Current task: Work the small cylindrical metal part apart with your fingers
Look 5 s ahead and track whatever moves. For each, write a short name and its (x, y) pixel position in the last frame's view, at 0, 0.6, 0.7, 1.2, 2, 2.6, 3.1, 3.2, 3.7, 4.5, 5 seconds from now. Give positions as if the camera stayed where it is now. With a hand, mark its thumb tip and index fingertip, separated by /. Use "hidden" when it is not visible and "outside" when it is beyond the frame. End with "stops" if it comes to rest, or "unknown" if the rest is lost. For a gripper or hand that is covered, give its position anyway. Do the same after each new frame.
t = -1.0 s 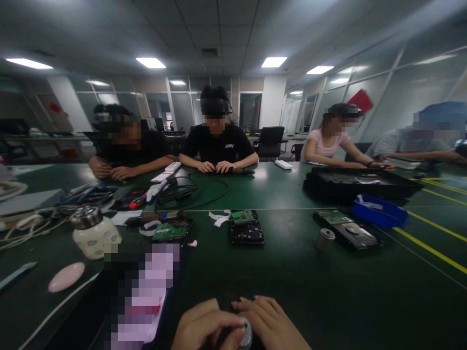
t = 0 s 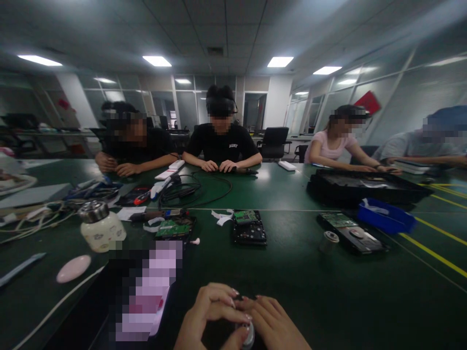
left hand: (237, 324)/(241, 318) (218, 274)/(221, 268) (219, 276)/(221, 273) (235, 322)/(238, 317) outside/(235, 295) (238, 346)/(241, 304) outside/(244, 310) outside/(244, 312) outside/(246, 317) outside/(245, 331) outside/(251, 320)
right hand: outside/(233, 317) outside/(232, 312) outside/(232, 312) outside/(232, 315) outside/(239, 327) outside/(232, 333) (256, 298)/(252, 269) (255, 300)/(252, 270) (262, 348)/(247, 310) outside/(250, 338) (276, 336)/(264, 322)

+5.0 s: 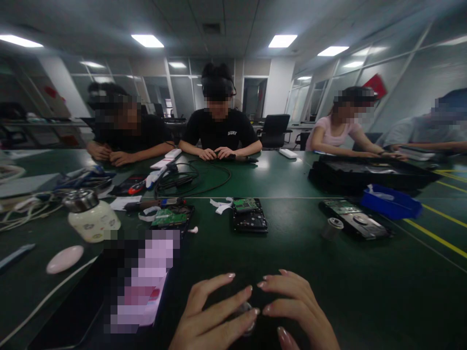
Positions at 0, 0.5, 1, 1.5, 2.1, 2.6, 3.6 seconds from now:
left hand: (244, 347)/(253, 310) (232, 284)/(227, 256) (231, 322)/(247, 307) (238, 332)/(252, 322) (245, 338)/(257, 326) (238, 328)/(254, 320) (256, 346)/(262, 337)
right hand: (280, 325)/(267, 312) (277, 306)/(266, 292) (276, 306)/(266, 290) (276, 305)/(265, 289) (275, 307)/(265, 293) (275, 306)/(264, 292) (269, 326)/(250, 296)

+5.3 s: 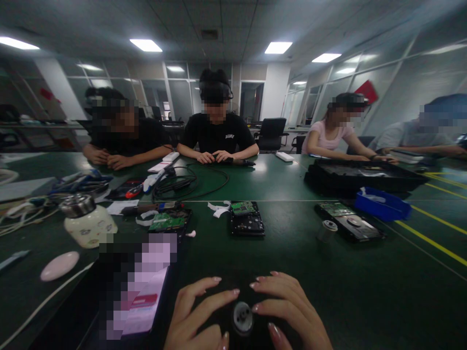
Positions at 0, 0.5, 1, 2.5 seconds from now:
right hand: (271, 324)/(257, 312) (274, 306)/(264, 301) (276, 303)/(267, 297) (272, 296)/(264, 290)

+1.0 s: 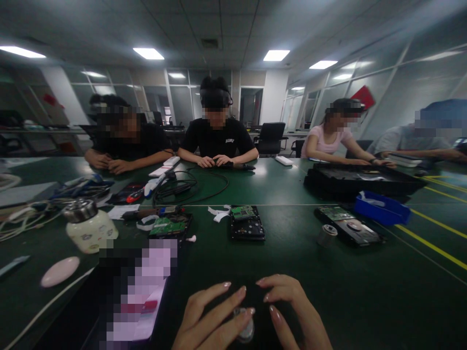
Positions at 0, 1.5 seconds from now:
left hand: (237, 339)/(249, 310) (239, 345)/(253, 328)

